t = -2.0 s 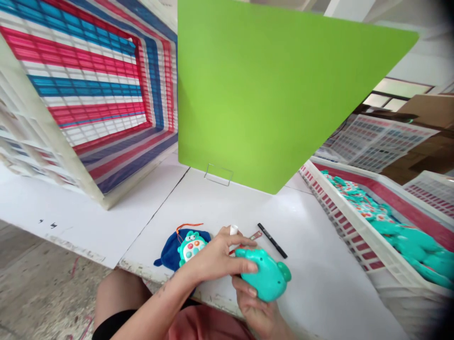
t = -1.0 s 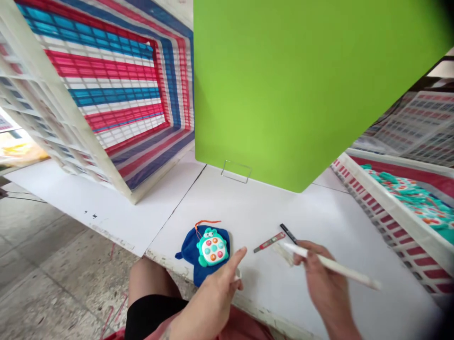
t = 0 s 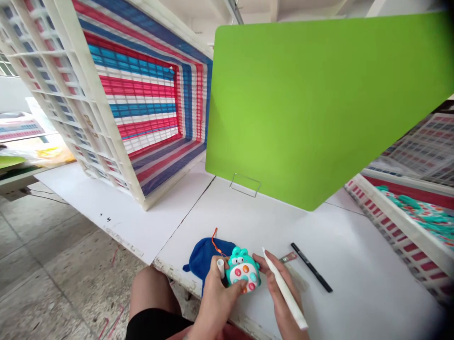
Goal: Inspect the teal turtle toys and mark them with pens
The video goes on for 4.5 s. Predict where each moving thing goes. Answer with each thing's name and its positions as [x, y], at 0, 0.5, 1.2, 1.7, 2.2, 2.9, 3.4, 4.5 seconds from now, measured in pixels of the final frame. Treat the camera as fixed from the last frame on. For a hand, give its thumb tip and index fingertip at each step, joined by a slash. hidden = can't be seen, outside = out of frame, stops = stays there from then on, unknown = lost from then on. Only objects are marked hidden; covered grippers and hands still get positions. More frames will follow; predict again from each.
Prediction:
teal turtle toy: [243, 271] [248, 279] [254, 295] [262, 289] [259, 283] [257, 281] stops
white marker pen: [285, 289] [287, 278] [287, 289] [363, 288] [353, 286] [340, 283] stops
black marker pen: [311, 267] [311, 267] [311, 267] [311, 267] [309, 259] [312, 321] [342, 288] [286, 259]
white pen cap: [221, 266] [227, 271] [245, 285] hidden hidden hidden hidden hidden
black pen cap: hidden hidden hidden hidden hidden [273, 324] hidden [244, 290]
left hand: [245, 278]/[229, 270] [250, 287]/[237, 275] [240, 282]/[247, 287] [270, 314]/[266, 276] [254, 308]/[264, 274] [273, 337]/[278, 330] unknown
right hand: [270, 272]/[266, 253] [266, 269]/[264, 264] [268, 286]/[264, 284] [340, 281]/[338, 278] [313, 262]/[310, 253] [283, 325]/[283, 328] [324, 288]/[324, 316] [265, 262]/[263, 266]

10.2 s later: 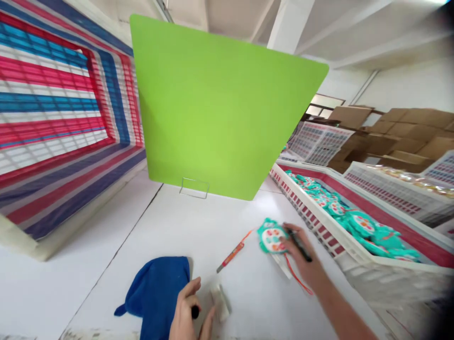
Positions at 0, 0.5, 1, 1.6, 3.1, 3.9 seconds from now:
white marker pen: [283, 265] [283, 265] [283, 265] [283, 265] [229, 257] [110, 339]
black marker pen: [299, 246] [287, 254] [219, 293] [189, 324] [229, 263] outside
black pen cap: [195, 312] [194, 307] [195, 309] [165, 318] [221, 266] [76, 323]
left hand: [207, 305]/[200, 311] [208, 303]/[197, 315] [196, 310]/[196, 316] [154, 287]/[164, 293] [184, 309]/[183, 312] [129, 298]/[122, 320]
right hand: [283, 236]/[285, 227] [273, 244]/[264, 239] [206, 297]/[203, 305] [200, 330]/[194, 319] [240, 256]/[232, 256] [218, 308]/[208, 291]

